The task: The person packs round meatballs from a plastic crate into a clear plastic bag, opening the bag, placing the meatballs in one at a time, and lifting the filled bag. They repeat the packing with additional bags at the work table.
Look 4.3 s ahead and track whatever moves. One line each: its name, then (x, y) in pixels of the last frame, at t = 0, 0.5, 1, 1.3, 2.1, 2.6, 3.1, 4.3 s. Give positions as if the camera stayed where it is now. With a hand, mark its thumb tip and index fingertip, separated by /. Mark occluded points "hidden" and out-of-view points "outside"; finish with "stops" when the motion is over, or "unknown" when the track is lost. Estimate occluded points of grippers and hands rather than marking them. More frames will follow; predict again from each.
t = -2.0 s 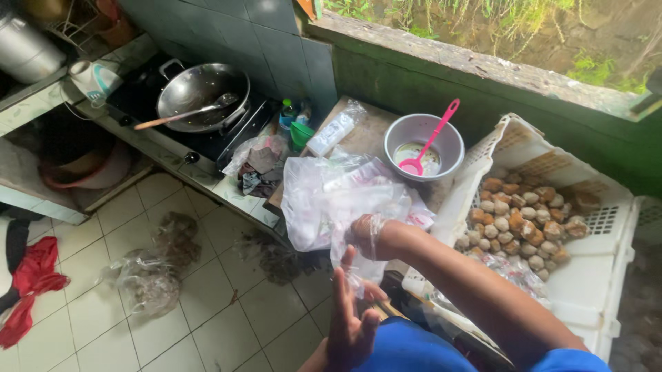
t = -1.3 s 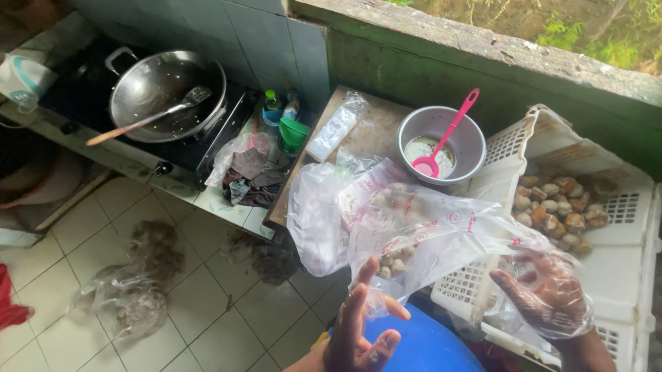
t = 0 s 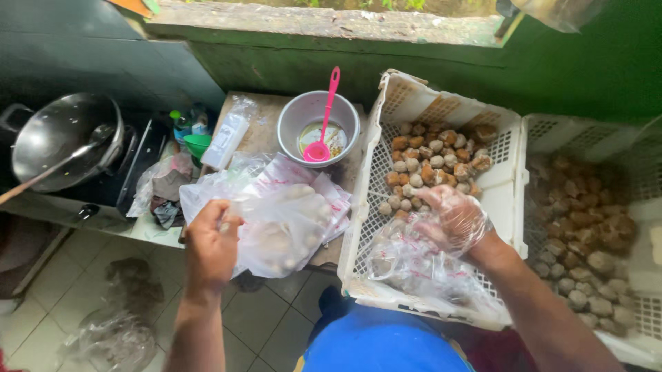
clear plastic bag with red print: (281, 229) (282, 233) (278, 230) (269, 210) (264, 222) (251, 225) stops
clear plastic bag of grey meatballs: (416, 263) (433, 253) (433, 251) (434, 251) (434, 253) (451, 256) (445, 263) outside
left hand: (236, 211)/(242, 213) (238, 237)/(246, 231) (244, 236)/(230, 213) (280, 251)/(265, 215) (226, 252)/(197, 228) (420, 239)/(409, 240) (396, 310)/(393, 302) outside
right hand: (409, 235)/(411, 195) (490, 246)/(477, 237) (498, 265)/(494, 239) (523, 286)/(528, 260) (512, 265)/(509, 248) (529, 278)/(528, 230) (529, 280)/(559, 239) outside

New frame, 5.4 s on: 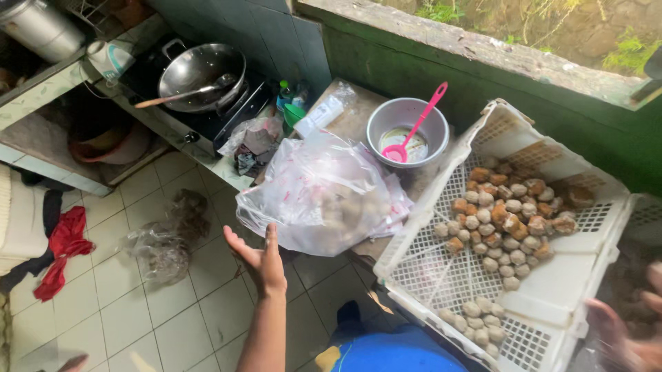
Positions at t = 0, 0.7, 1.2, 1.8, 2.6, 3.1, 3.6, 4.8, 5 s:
clear plastic bag with red print: (319, 196) (332, 201) (315, 215) (351, 196) (421, 210) (476, 300) (476, 297) (514, 282) (517, 303)
left hand: (274, 227)/(234, 224) (297, 218)/(300, 205) (287, 229)/(285, 214) (325, 178)/(334, 180) (347, 207)/(364, 187) (467, 277)/(471, 275) (427, 290)/(433, 272) (486, 250)/(481, 246) (498, 269)/(522, 241)

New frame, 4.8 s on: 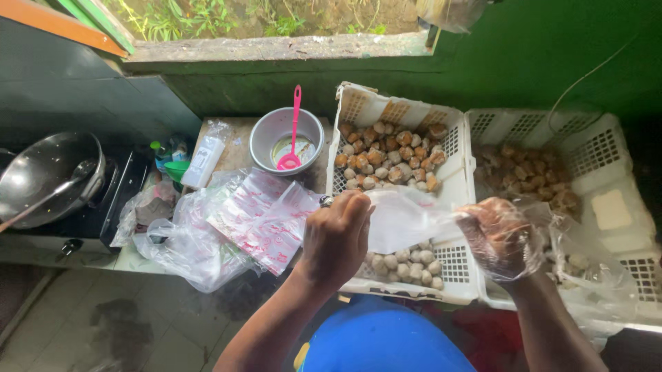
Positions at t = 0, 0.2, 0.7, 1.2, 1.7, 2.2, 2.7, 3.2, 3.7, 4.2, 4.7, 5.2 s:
clear plastic bag with red print: (403, 219) (409, 234) (386, 224) (381, 221) (379, 211) (442, 260) (474, 293) (449, 292) (406, 277) (403, 287) (384, 271) (397, 263)
left hand: (368, 205)/(361, 204) (378, 216)/(375, 185) (395, 221)/(401, 203) (369, 201)/(383, 186) (410, 230)/(418, 206) (470, 326)/(488, 278) (427, 269)/(426, 248) (414, 246)/(410, 231) (402, 228)/(393, 212) (398, 225)/(399, 221) (399, 205)/(404, 196) (398, 235)/(409, 202)
right hand: (476, 212)/(485, 209) (465, 207)/(467, 214) (406, 221)/(404, 205) (413, 227)/(418, 207) (400, 221)/(382, 215) (403, 210)/(389, 197) (424, 252)/(413, 239) (433, 243)/(420, 231) (427, 259)/(414, 241) (425, 264)/(415, 249) (427, 214)/(417, 190) (416, 226)/(416, 204)

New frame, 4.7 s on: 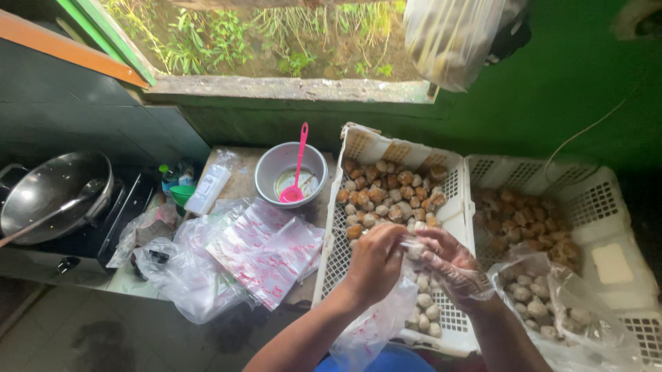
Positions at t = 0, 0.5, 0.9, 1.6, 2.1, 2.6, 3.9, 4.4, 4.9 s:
clear plastic bag with red print: (381, 315) (395, 306) (376, 320) (346, 326) (308, 234) (240, 278) (398, 241) (374, 293) (369, 292)
left hand: (398, 248)/(403, 239) (396, 279)/(408, 246) (387, 275)/(381, 272) (384, 245)/(385, 244) (308, 313)/(301, 275) (190, 273)/(186, 263) (365, 263)/(366, 266) (341, 256)/(341, 252) (343, 257)/(344, 255)
right hand: (426, 258)/(417, 233) (415, 267)/(416, 244) (407, 275)/(402, 266) (399, 282)/(398, 262) (359, 233)/(345, 207) (303, 286)/(281, 269) (440, 280)/(435, 251) (396, 310)/(383, 270) (377, 291)/(367, 285)

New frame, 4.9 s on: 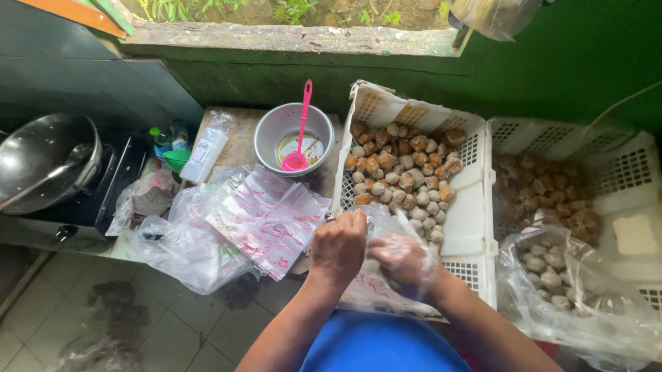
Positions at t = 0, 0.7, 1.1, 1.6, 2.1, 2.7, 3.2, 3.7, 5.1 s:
clear plastic bag with red print: (381, 263) (401, 270) (397, 267) (393, 272) (391, 271) (400, 269) stops
left hand: (354, 228)/(355, 226) (358, 238)/(358, 238) (357, 235)/(356, 240) (355, 240)/(357, 240) (356, 239)/(358, 240) (355, 241)/(356, 243) (357, 241)/(358, 243) stops
right hand: (389, 262)/(378, 255) (434, 250)/(428, 250) (405, 230)/(408, 232) (416, 259)/(410, 260) (396, 222)/(388, 216) (420, 226)/(414, 218) (429, 234)/(425, 233) (428, 217)/(423, 208) (443, 233)/(444, 226)

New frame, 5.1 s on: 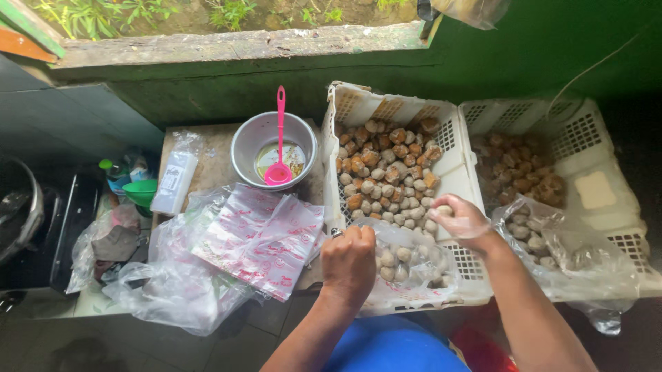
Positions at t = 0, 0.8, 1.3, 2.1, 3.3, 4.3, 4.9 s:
clear plastic bag with red print: (409, 263) (400, 263) (399, 269) (390, 269) (397, 271) (387, 268) (401, 268)
left hand: (363, 243)/(364, 243) (366, 268)/(363, 256) (365, 260)/(373, 261) (375, 255)/(376, 256) (355, 260)/(372, 262) (371, 264)/(371, 259) (371, 269)/(375, 263)
right hand: (432, 218)/(431, 212) (423, 228)/(417, 225) (413, 225)/(410, 227) (394, 282)/(387, 270) (411, 245)/(403, 242) (401, 294)/(389, 276) (379, 229)/(374, 224)

